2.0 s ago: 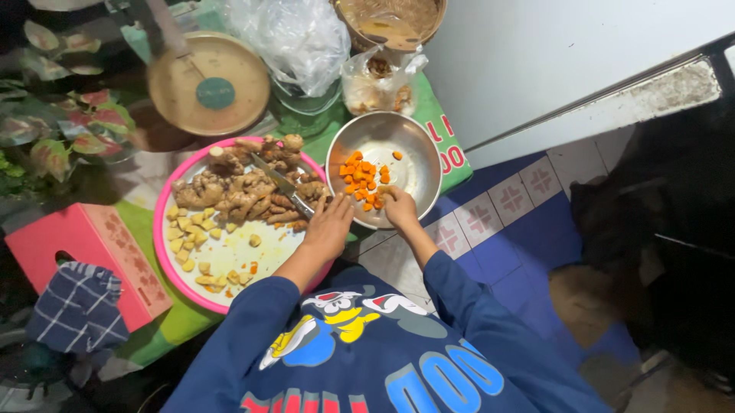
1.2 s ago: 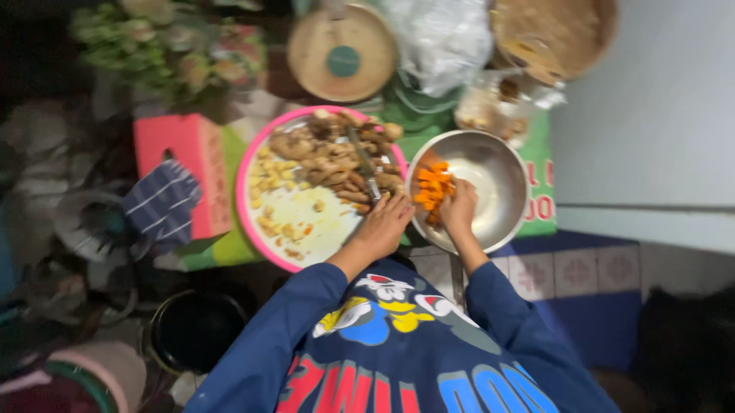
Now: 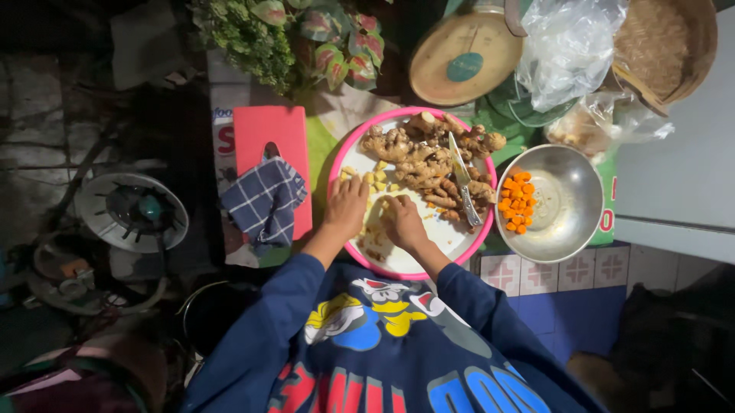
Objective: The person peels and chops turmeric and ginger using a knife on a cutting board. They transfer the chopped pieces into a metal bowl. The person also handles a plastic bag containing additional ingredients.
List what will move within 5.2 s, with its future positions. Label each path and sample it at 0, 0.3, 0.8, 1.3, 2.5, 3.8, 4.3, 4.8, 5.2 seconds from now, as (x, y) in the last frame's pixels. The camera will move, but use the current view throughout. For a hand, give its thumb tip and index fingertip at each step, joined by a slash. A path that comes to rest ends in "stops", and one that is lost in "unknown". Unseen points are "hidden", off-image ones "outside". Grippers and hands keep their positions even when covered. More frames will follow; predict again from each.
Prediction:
chopped yellow ginger pieces: (374, 197) (359, 195) (367, 208) (368, 204) (552, 234) (360, 214) (361, 227) (426, 231) (539, 223)
left hand: (358, 205)/(363, 179) (350, 211)/(349, 189) (353, 225)/(349, 194) (353, 228)/(350, 192) (423, 245)/(415, 235) (344, 229)/(344, 204) (348, 232)/(350, 214) (360, 242)/(361, 232) (393, 236)/(388, 230)
right hand: (385, 222)/(385, 195) (377, 202)/(369, 173) (385, 238)/(382, 215) (389, 245)/(395, 226) (570, 220)/(561, 219) (361, 246)/(352, 218) (370, 252)/(363, 229) (427, 232)/(425, 217) (543, 222)/(548, 210)

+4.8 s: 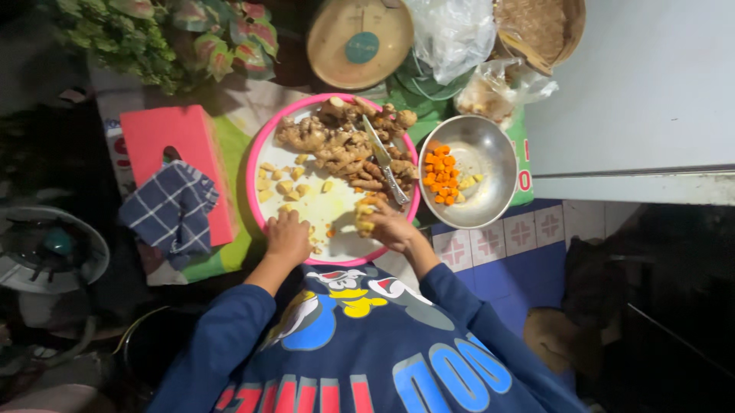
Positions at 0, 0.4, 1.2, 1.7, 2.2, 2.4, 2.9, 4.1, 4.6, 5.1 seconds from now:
chopped yellow ginger pieces: (366, 217) (471, 190) (476, 189) (293, 192) (293, 192) (292, 191) (301, 213) (393, 199) (430, 189) (477, 183)
left hand: (304, 241)/(303, 231) (336, 228)/(330, 223) (373, 220)/(370, 206) (277, 209)/(273, 184) (279, 212)/(280, 203) (276, 218)/(279, 202) (287, 206)/(290, 190) (405, 196)/(409, 179) (470, 204)/(482, 173) (428, 188)/(427, 165)
right hand: (365, 217)/(362, 203) (473, 188)/(477, 176) (484, 189)/(486, 181) (363, 230)/(343, 214) (336, 208)/(328, 200) (318, 193)/(304, 180) (309, 228)/(297, 202) (409, 175)/(393, 177) (448, 177)/(436, 172) (502, 171)/(489, 169)

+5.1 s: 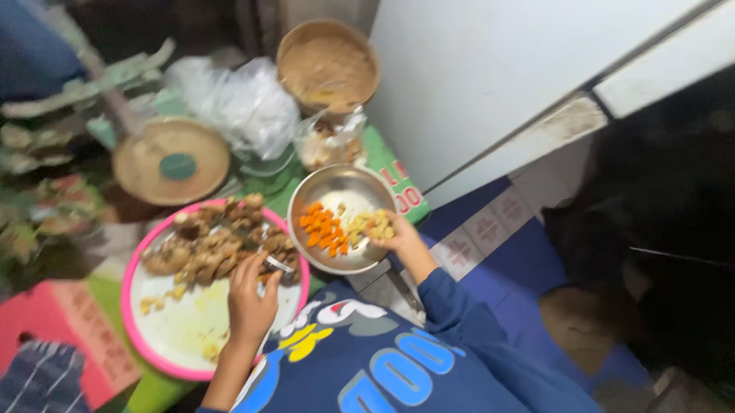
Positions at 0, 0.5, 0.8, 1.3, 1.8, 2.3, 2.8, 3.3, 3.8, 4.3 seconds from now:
chopped yellow ginger pieces: (374, 226) (378, 228) (375, 223) (367, 206) stops
left hand: (276, 275)/(263, 257) (280, 285)/(269, 266) (273, 289)/(261, 272) (168, 332)/(151, 327) (204, 317)/(199, 305) (213, 326)/(212, 324) (251, 340)/(254, 337) (265, 347)/(268, 343) (261, 346)/(270, 337) (266, 330)/(271, 323)
right hand: (382, 207)/(371, 211) (389, 212)/(376, 213) (392, 211)/(385, 208) (353, 225)/(352, 219) (219, 325)/(201, 311) (218, 307)/(209, 295) (186, 292)/(187, 283) (192, 303)/(188, 291) (212, 307)/(212, 302) (213, 336)/(210, 334)

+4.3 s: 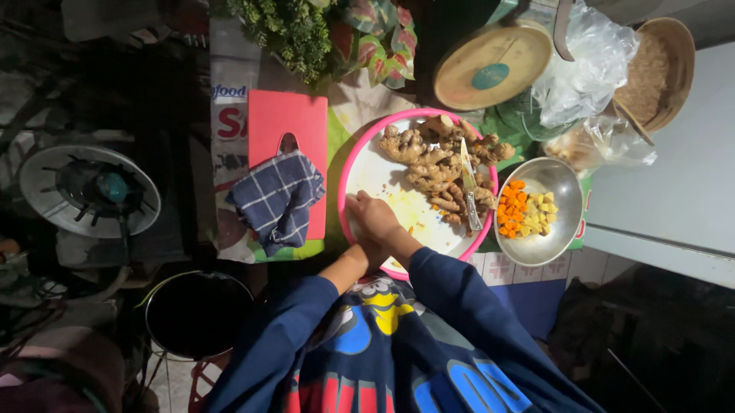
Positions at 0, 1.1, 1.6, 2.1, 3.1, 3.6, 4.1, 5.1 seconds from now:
handful of small ginger bits: hidden (393, 251) (446, 258) (461, 270) (475, 260) (463, 261) (486, 250) (533, 230)
left hand: (397, 243)/(397, 237) (380, 230)/(388, 228) (391, 235)/(399, 230) (386, 252)/(386, 253) (450, 233)/(465, 239) (455, 217)/(473, 221) (517, 264)/(513, 251) (492, 245)/(490, 229)
right hand: (356, 211)/(353, 206) (385, 261)/(388, 254) (460, 254)/(446, 247) (465, 260)/(454, 254) (504, 259)/(501, 254) (482, 282)/(489, 269) (491, 216)/(474, 220) (554, 225)/(546, 215)

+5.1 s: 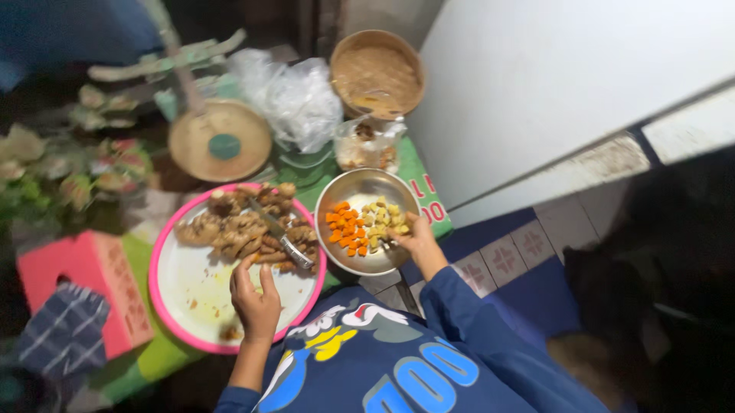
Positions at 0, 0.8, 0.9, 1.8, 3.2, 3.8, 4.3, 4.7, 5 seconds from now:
large knobby ginger root: (199, 231) (199, 231) (199, 231) (199, 231) (179, 291) (166, 306) (167, 305) (165, 299) (173, 296)
branched ginger root: (240, 235) (240, 235) (240, 235) (228, 239) (208, 317) (189, 336) (191, 340) (190, 334) (198, 329)
left hand: (266, 268)/(254, 257) (229, 329)/(219, 323) (236, 332)/(227, 325) (213, 351)/(212, 337) (177, 313)/(192, 303) (162, 325)/(172, 305) (169, 328)/(175, 310) (172, 322)/(175, 302) (180, 316)/(185, 299)
right hand: (407, 212)/(397, 209) (327, 268)/(321, 266) (309, 289)/(303, 280) (241, 257)/(230, 217) (211, 310)/(214, 303) (250, 292)/(239, 280) (219, 255)/(213, 249) (256, 266)/(240, 250) (237, 327)/(223, 315)

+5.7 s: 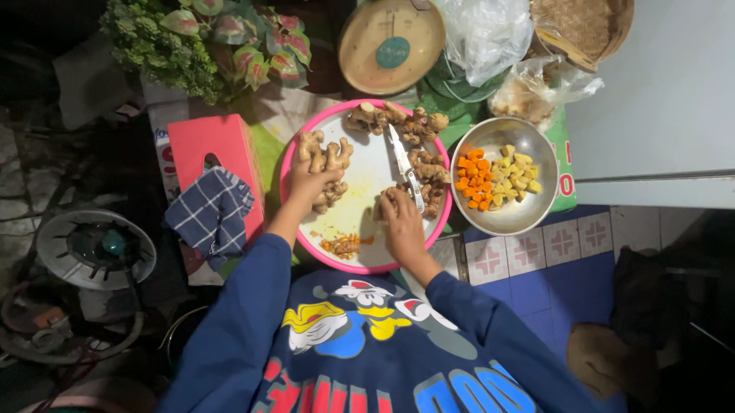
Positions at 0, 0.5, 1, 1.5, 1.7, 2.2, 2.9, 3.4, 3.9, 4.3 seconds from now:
knife with a silver handle: (404, 165) (404, 162) (388, 163) (400, 170) (400, 170) (400, 170) (409, 185) (388, 168) (382, 174) (382, 174)
branched ginger root: (333, 174) (335, 175) (331, 170) (344, 183) (349, 193) (330, 174) (337, 204) (320, 160) (322, 165) (329, 159)
brown turmeric roots: (392, 201) (390, 199) (383, 178) (382, 178) (383, 179) (387, 181) (386, 172) stops
left hand: (341, 173)/(333, 164) (341, 188)/(321, 169) (340, 182)/(318, 170) (347, 194)/(334, 185) (345, 199)/(347, 191) (339, 196)/(333, 189) (340, 205)/(336, 188) (328, 180)/(318, 172) (324, 184)/(312, 167) (336, 194)/(351, 167)
right hand: (388, 227)/(382, 198) (389, 221)/(384, 200) (373, 187)/(381, 171) (381, 192)/(386, 173) (365, 208)/(371, 188) (385, 211)/(387, 199) (408, 199)/(420, 185) (384, 185)/(393, 168) (397, 189)/(400, 166) (437, 177)/(436, 162)

